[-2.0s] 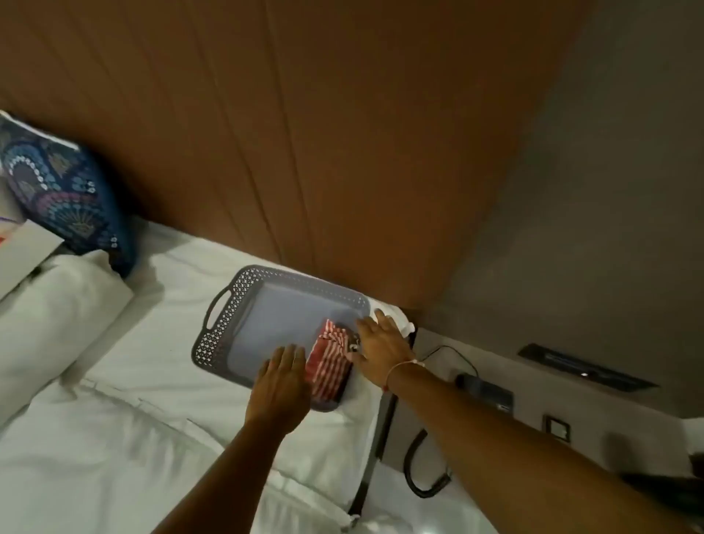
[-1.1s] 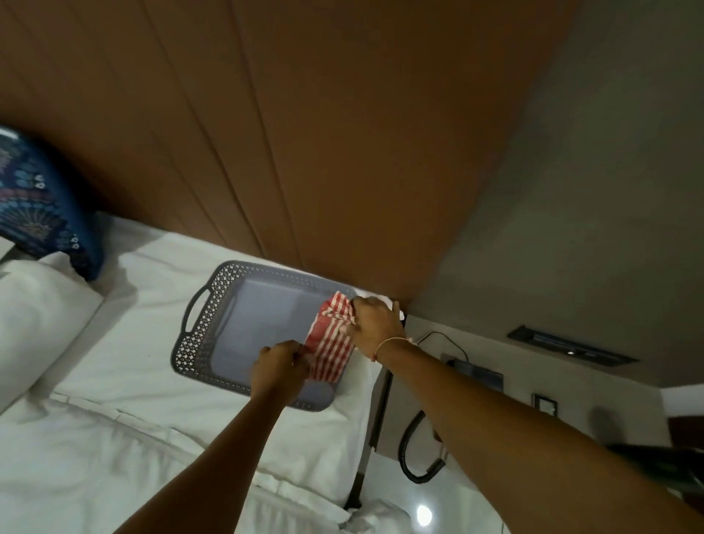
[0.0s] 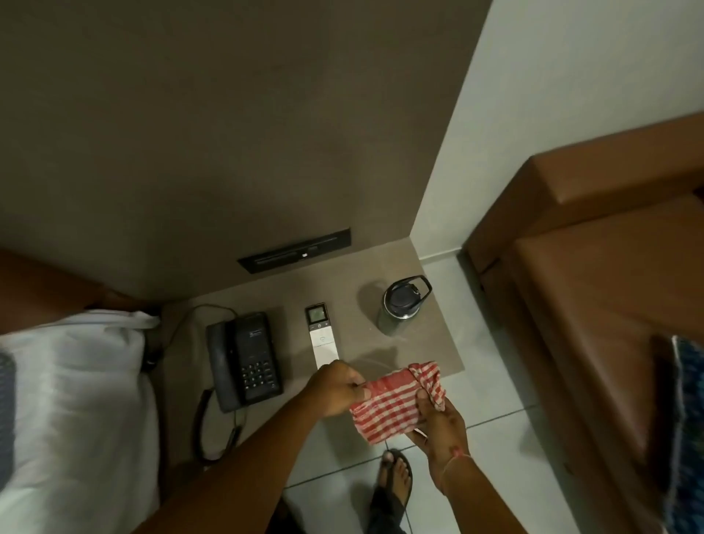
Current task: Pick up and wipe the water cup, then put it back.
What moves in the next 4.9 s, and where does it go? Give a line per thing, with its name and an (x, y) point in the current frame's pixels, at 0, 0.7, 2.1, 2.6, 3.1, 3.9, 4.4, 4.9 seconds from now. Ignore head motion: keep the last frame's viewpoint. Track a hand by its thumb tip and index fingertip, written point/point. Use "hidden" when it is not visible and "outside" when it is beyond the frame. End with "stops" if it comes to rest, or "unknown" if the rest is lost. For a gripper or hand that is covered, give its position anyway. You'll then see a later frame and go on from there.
red and white checkered cloth: (396, 403) (443, 408) outside hidden hidden hidden (373, 492) hidden
green water bottle with black lid: (399, 307) (399, 302) (355, 334) (390, 347) (376, 347) (333, 318) (316, 327) (326, 402)
left hand: (371, 397)/(367, 392) (419, 315)/(401, 281) (271, 92)/(358, 176) (386, 14)/(408, 160) (375, 51)/(381, 150) (315, 5)/(297, 124) (308, 70)/(285, 145) (233, 113)/(311, 175)
right hand: (419, 392)/(417, 390) (463, 397)/(468, 395) outside/(490, 514) unknown

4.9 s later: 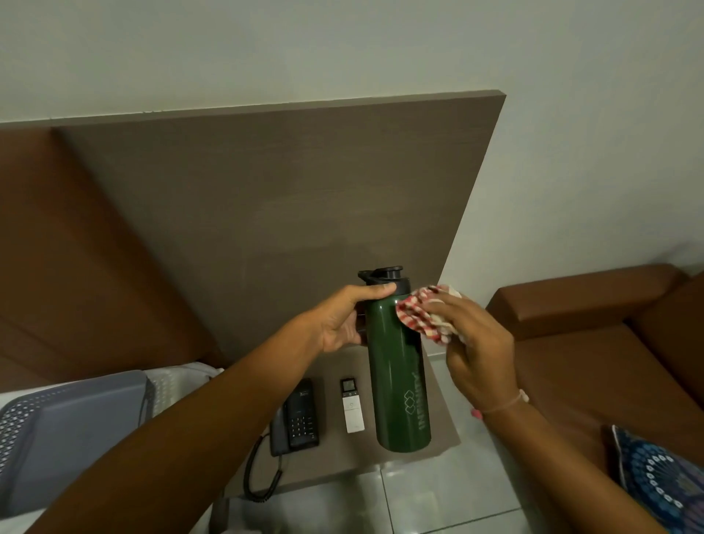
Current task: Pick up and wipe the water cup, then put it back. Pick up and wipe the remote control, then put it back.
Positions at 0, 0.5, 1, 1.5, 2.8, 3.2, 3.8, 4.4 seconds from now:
red and white checkered cloth: (428, 313) (409, 437) (453, 427) (450, 424) hidden (429, 424) (364, 342) (357, 340)
green water bottle with black lid: (396, 363) (378, 337) (394, 363) (399, 374) (399, 381) stops
white remote control: (352, 405) (352, 405) (352, 405) (352, 405) (346, 401) (336, 386) (364, 403) (367, 391)
left hand: (395, 293)/(397, 300) (373, 280)/(372, 287) (404, 355)/(390, 337) (415, 378)/(400, 357) (359, 402)/(350, 400) (327, 370)/(350, 379) (359, 369)/(383, 380) (355, 363)/(381, 371)
right hand: (436, 322)/(428, 304) (402, 463)/(384, 444) (460, 418)/(471, 407) (463, 415)/(464, 408) unknown

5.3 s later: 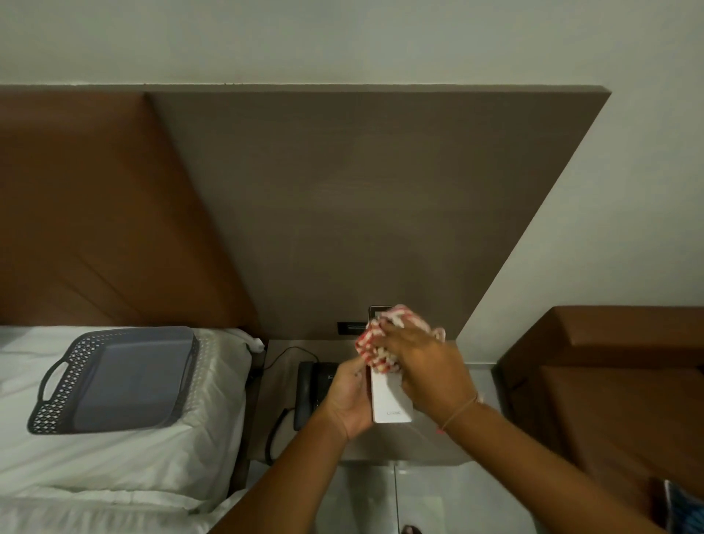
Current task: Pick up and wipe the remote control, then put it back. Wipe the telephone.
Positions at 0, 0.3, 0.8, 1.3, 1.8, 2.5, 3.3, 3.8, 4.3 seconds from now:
red and white checkered cloth: (391, 336) (388, 434) (383, 345) (444, 424) (467, 422) (456, 427) (394, 424) (343, 405) (310, 367)
white remote control: (388, 374) (376, 361) (380, 374) (385, 367) (378, 398) stops
left hand: (388, 349)/(407, 357) (360, 344)/(387, 353) (380, 349)/(397, 357) (366, 348)/(386, 361) (367, 386)/(371, 395) (364, 388)/(364, 392) (317, 388)/(320, 379) (294, 395)/(278, 371) (296, 398)/(279, 371)
right hand: (371, 372)/(362, 341) (381, 462)/(355, 422) (383, 384)/(369, 345) (446, 418)/(442, 393) (479, 418)/(483, 404) (470, 423)/(474, 412) (402, 422)/(402, 410) (347, 400)/(347, 389) (312, 375)/(300, 358)

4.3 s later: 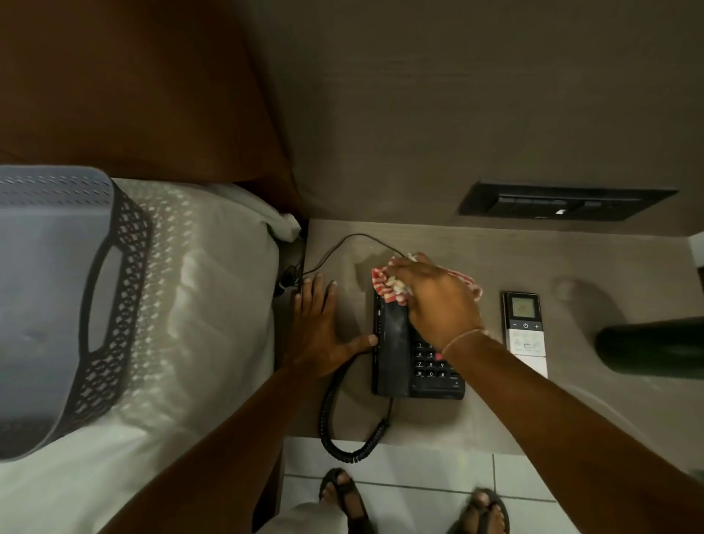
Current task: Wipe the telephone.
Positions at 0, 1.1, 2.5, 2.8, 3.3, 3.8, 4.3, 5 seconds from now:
red and white checkered cloth: (412, 282) (425, 333) (416, 390) (415, 322) (425, 336) (461, 291) (464, 395) (456, 372)
right hand: (415, 299)/(389, 261) (416, 374)/(385, 350) (413, 468)/(379, 433) (434, 351)/(415, 311) (409, 387)/(387, 360) (472, 321)/(452, 280) (456, 458)/(426, 416) (441, 421)/(418, 388)

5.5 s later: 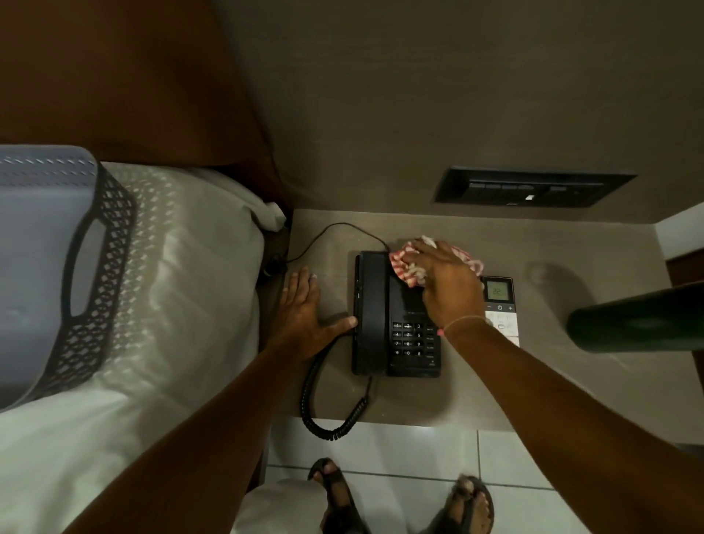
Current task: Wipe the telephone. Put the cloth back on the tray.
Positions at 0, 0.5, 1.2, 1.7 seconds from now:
red and white checkered cloth: (427, 262) (431, 367) (343, 336) outside
left hand: (354, 319)/(310, 270) (352, 318)/(309, 273) (317, 356)/(329, 335) outside
right hand: (431, 288)/(409, 251) (421, 424)/(396, 384) (355, 307)/(352, 260) outside

